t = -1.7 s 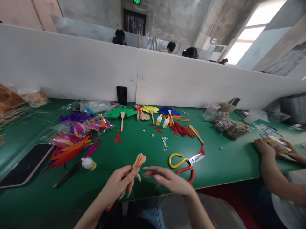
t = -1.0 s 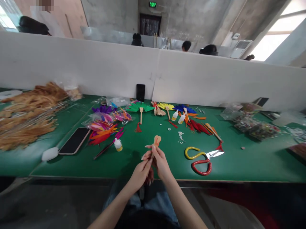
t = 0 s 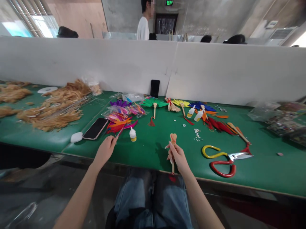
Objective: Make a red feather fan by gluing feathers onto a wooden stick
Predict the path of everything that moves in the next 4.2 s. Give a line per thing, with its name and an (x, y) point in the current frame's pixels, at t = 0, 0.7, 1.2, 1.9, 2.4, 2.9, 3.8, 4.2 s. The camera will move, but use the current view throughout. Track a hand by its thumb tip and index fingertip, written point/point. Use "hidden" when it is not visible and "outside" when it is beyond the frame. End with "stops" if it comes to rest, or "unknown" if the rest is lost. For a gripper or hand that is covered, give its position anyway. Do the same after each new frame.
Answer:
wooden fan handle with red string: (173, 153) (169, 150) (173, 155) (173, 150) (171, 150) (165, 149) stops
thin dark pen-like tool: (116, 136) (152, 151) (158, 155) (125, 127) (119, 138) stops
left hand: (116, 139)/(115, 143) (148, 153)/(150, 153) (148, 159)/(153, 156) (121, 135)/(122, 133) (117, 140)/(115, 137) (159, 147)/(160, 149) (159, 148)/(162, 151) (160, 148)/(161, 152)
right hand: (170, 143)/(166, 148) (168, 149)/(162, 145) (172, 152)/(168, 163) (169, 146)/(163, 141) (169, 146)/(163, 137) (162, 151)/(161, 139) (164, 155)/(163, 140) (167, 155)/(165, 141)

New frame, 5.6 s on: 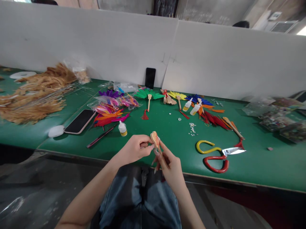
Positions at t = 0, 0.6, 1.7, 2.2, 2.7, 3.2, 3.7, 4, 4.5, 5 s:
wooden fan handle with red string: (157, 148) (157, 148) (157, 148) (167, 146) (159, 145) (157, 142) (159, 147) stops
white glue bottle with yellow label: (122, 129) (122, 129) (122, 129) (122, 129) (124, 127) (136, 131) (145, 125) (154, 116) (156, 120) (156, 122)
left hand: (152, 146)/(154, 149) (154, 146)/(154, 150) (152, 144)/(151, 149) (119, 132)/(117, 135) (130, 129)/(127, 127) (140, 134)/(135, 131) (152, 129)/(147, 126) (159, 121)/(157, 113) (162, 126)/(164, 115) (160, 130)/(162, 115)
right hand: (157, 153)/(157, 140) (158, 152)/(158, 139) (158, 152)/(156, 140) (166, 137)/(159, 135) (157, 138)/(158, 131) (157, 139)/(160, 127) (149, 132)/(146, 119) (153, 125)/(152, 120) (155, 126)/(153, 119) (152, 128)/(153, 119)

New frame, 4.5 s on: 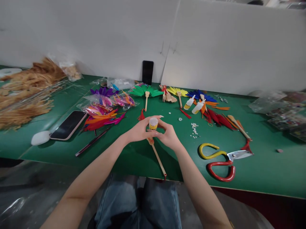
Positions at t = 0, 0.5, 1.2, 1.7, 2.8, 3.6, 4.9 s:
left hand: (160, 132)/(163, 118) (158, 136)/(160, 118) (158, 138)/(159, 123) (158, 138)/(159, 122) (159, 136)/(159, 123) (157, 134)/(159, 122) (155, 132)/(156, 116)

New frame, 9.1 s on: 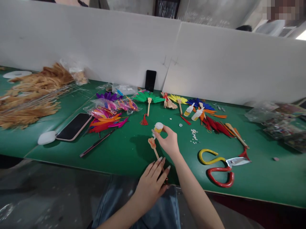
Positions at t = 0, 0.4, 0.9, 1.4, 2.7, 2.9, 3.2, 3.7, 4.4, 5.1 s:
wooden fan handle with red string: (157, 155) (157, 154) (156, 154) (157, 154) (156, 155) (156, 154) (157, 155) (157, 155) (157, 155) (159, 161)
white glue bottle with yellow label: (158, 128) (158, 130) (160, 128) (157, 132) (155, 131) (159, 131) (158, 133) (159, 131) (157, 133) (162, 135)
left hand: (168, 184)/(170, 168) (168, 183)/(170, 168) (169, 184)/(170, 168) (169, 184)/(170, 168) (168, 183)/(169, 168) (168, 184)/(170, 168) (168, 184)/(170, 168) (168, 184)/(170, 168) (168, 184)/(170, 168) (153, 161)/(151, 141)
right hand: (155, 131)/(156, 127) (155, 132)/(156, 129) (155, 132)/(157, 129) (155, 134)/(156, 130) (154, 134)/(154, 130) (155, 135)/(155, 132) (155, 137)/(155, 132) (156, 135)/(155, 130) (154, 139)/(154, 133) (158, 139)/(158, 131)

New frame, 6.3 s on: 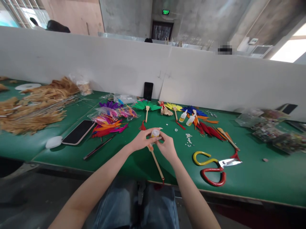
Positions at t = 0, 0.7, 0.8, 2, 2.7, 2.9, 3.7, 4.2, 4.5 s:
wooden fan handle with red string: (156, 162) (156, 162) (156, 162) (154, 157) stops
white glue bottle with yellow label: (155, 134) (155, 133) (155, 133) (148, 133) (150, 135) (149, 134) (148, 135) stops
left hand: (160, 138)/(162, 129) (159, 138)/(161, 129) (159, 138)/(161, 129) (153, 135)/(151, 133) (156, 138)/(153, 135) (154, 136)/(151, 133) stops
right hand: (155, 139)/(152, 132) (155, 138)/(152, 132) (155, 138)/(152, 132) (153, 174)/(150, 161) stops

